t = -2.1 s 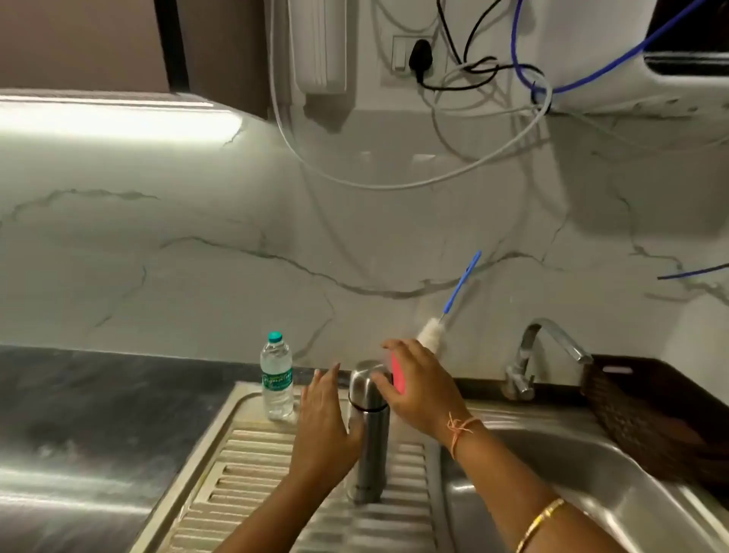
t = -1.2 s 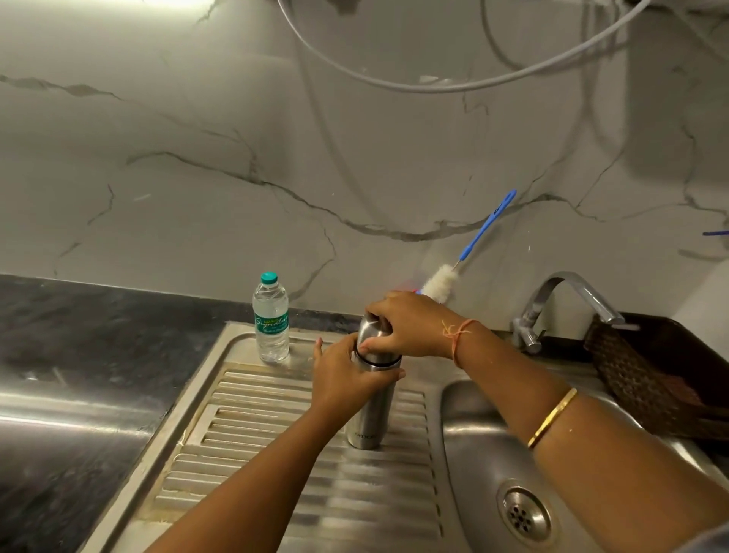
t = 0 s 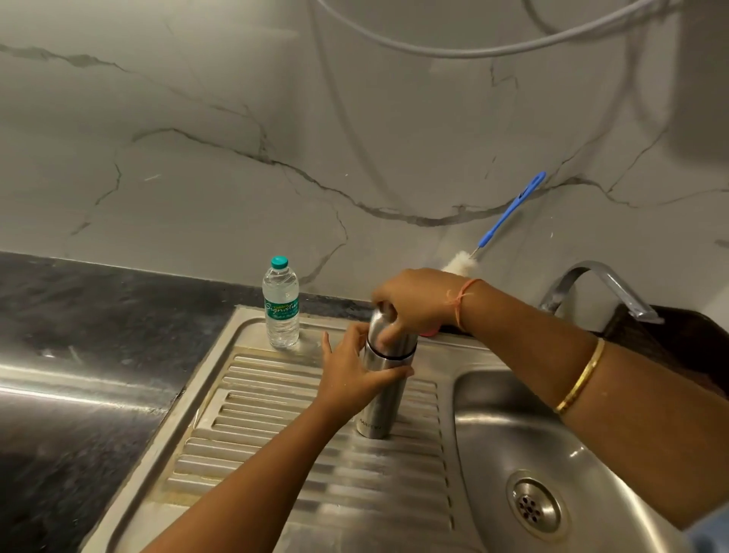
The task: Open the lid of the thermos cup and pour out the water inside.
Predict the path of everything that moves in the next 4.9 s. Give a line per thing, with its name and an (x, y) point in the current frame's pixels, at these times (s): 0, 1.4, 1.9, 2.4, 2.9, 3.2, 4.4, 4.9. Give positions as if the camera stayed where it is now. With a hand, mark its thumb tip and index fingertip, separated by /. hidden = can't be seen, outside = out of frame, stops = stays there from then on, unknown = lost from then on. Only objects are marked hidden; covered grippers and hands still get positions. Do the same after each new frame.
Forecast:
steel thermos cup lid: (392, 333) (424, 292) (445, 381) (415, 389) (418, 394) stops
left hand: (407, 361)/(376, 326) (410, 366)/(377, 334) (416, 372)/(382, 339) (410, 371)/(380, 338) (415, 371)/(379, 336) (412, 369)/(378, 340) (409, 373)/(376, 334) (411, 373)/(378, 328)
right hand: (372, 339)/(375, 313) (408, 283)/(417, 270) (435, 383)/(449, 368) (408, 397)/(416, 380) (365, 295)/(403, 320) (366, 320)/(393, 325) (375, 331)/(387, 311) (364, 331)/(374, 287)

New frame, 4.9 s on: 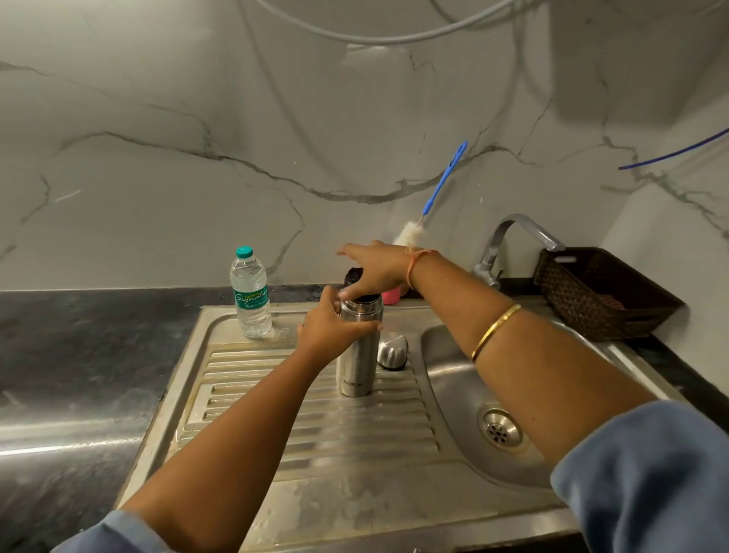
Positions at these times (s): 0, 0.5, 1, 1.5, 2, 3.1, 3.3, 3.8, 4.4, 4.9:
stainless steel thermos: (359, 345) (360, 341) (361, 338) (361, 337) (359, 339) (478, 385) (523, 393) (546, 398) (534, 404) (529, 404)
black thermos stopper: (359, 282) (367, 266) (411, 345) (399, 376) stops
left hand: (384, 324)/(348, 293) (381, 325)/(350, 298) (381, 324)/(350, 299) (382, 324)/(350, 301) (381, 326)/(349, 302) (501, 376)/(459, 344) (513, 401)/(478, 368) (464, 421)/(443, 405) (449, 423)/(438, 413) (454, 418)/(439, 403)
right hand: (339, 292)/(340, 256) (358, 278)/(356, 260) (399, 356)/(405, 349) (389, 391)/(401, 364) (397, 386)/(402, 339) (448, 401)/(473, 338) (495, 404)/(513, 341) (523, 406)/(524, 352) (519, 413)/(511, 363) (515, 416)/(507, 365)

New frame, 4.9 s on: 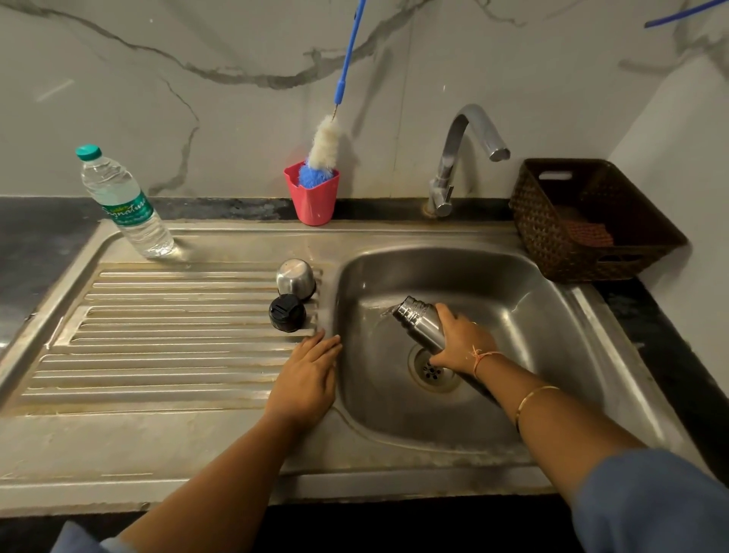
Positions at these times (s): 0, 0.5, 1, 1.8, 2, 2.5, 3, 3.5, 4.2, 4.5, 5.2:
stainless steel thermos: (449, 349) (451, 349) (450, 354) (446, 355) (445, 351) (438, 350) (434, 348) (437, 342) (439, 339) (438, 337) (442, 334)
left hand: (336, 362)/(339, 342) (337, 363)/(339, 341) (336, 363)/(336, 334) (338, 363)/(335, 333) (339, 361)/(335, 331) stops
right hand: (430, 360)/(437, 304) (429, 363)/(437, 310) (430, 368)/(437, 316) (426, 368)/(431, 317) (426, 365)/(429, 313) (420, 365)/(424, 317) (416, 364)/(419, 317) (415, 358)/(422, 308) (417, 356)/(424, 306) (417, 355)/(425, 310) (422, 353)/(428, 302)

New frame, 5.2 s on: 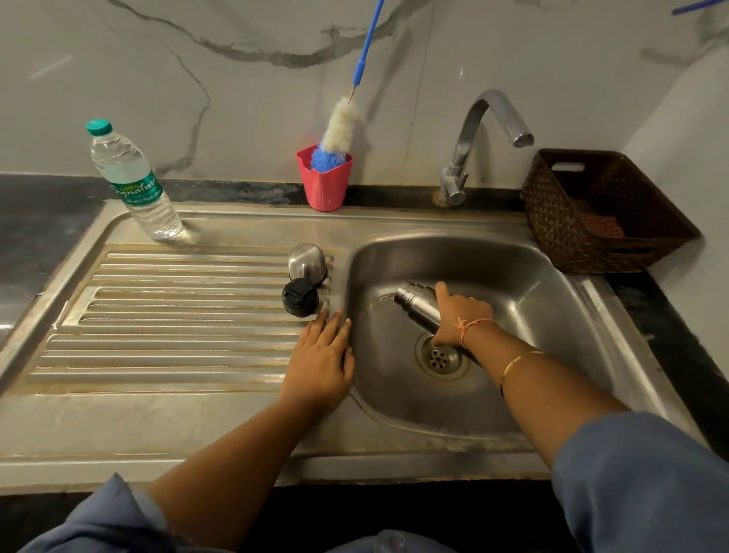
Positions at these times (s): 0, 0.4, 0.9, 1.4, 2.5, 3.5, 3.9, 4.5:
stainless steel thermos: (453, 323) (453, 323) (464, 323) (464, 321) (447, 294) (451, 324) (451, 307) (452, 291)
right hand: (432, 341)/(439, 291) (433, 341)/(438, 295) (436, 342)/(438, 298) (435, 340)/(437, 297) (419, 305)/(403, 266) (431, 336)/(415, 293) (418, 321)/(422, 268) (420, 305)/(420, 248)

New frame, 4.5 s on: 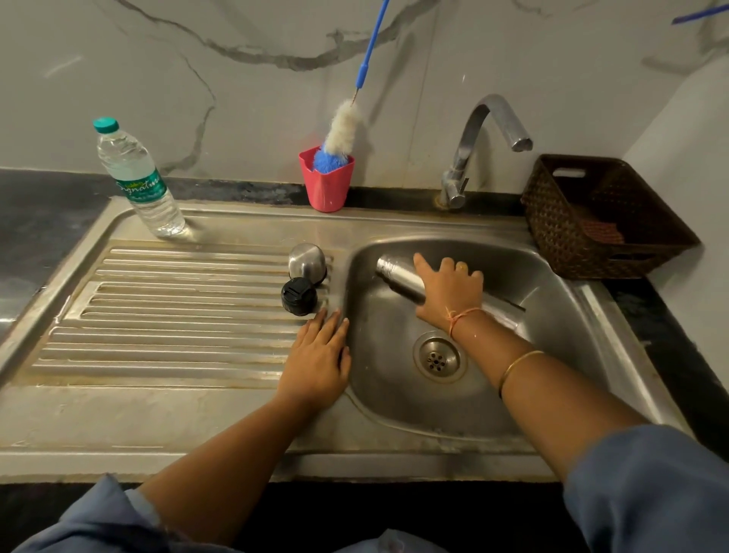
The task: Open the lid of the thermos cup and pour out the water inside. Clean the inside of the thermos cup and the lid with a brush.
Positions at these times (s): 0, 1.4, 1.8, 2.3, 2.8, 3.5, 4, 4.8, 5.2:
stainless steel thermos: (450, 293) (409, 353) (336, 361) (180, 288) (158, 226) (194, 213) (191, 219) stops
left hand: (349, 346)/(345, 311) (386, 411)/(377, 319) (333, 405)/(342, 322) (194, 332)/(182, 265) (177, 246)/(145, 221) (194, 238)/(183, 204) (206, 288)/(169, 256) (269, 337)/(202, 297) (267, 337)/(202, 297)
right hand: (418, 307)/(420, 250) (394, 311)/(386, 339) (333, 331)/(333, 355) (228, 299)/(241, 330) (154, 268)/(197, 227) (177, 247)/(215, 219) (220, 290)/(227, 251) (380, 133)/(364, 124) (373, 62)/(367, 62)

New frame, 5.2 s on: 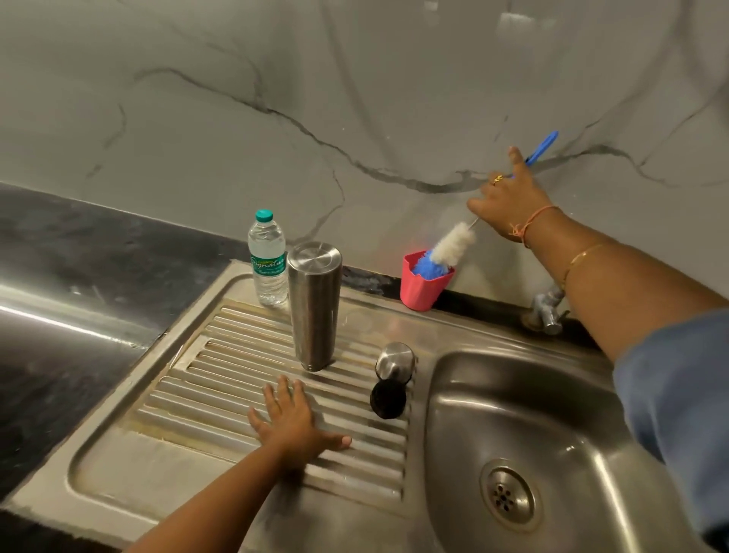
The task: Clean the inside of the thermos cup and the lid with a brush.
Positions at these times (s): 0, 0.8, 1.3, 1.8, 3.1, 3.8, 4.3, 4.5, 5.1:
stainless steel thermos: (314, 307) (314, 307) (314, 307) (314, 307) (313, 379) (523, 324) (530, 267) (522, 259) (524, 248)
blue and white bottle brush: (475, 221) (528, 209) (544, 240) (546, 251) (535, 347) (630, 453) (657, 481) (658, 489) (655, 459)
left hand: (348, 435)/(293, 375) (350, 435)/(292, 377) (345, 435)/(292, 376) (341, 433)/(291, 376) (341, 404)/(316, 374) (547, 319)/(523, 323) (559, 254)/(524, 270) (554, 246)/(511, 262) (551, 239)/(516, 256)
right hand: (501, 205)/(495, 202) (563, 196)/(570, 196) (581, 248)/(587, 248) (581, 272)/(584, 268) (552, 366)/(550, 373) (647, 476)/(667, 524) (672, 502)/outside (674, 508)/outside (678, 476)/(723, 540)

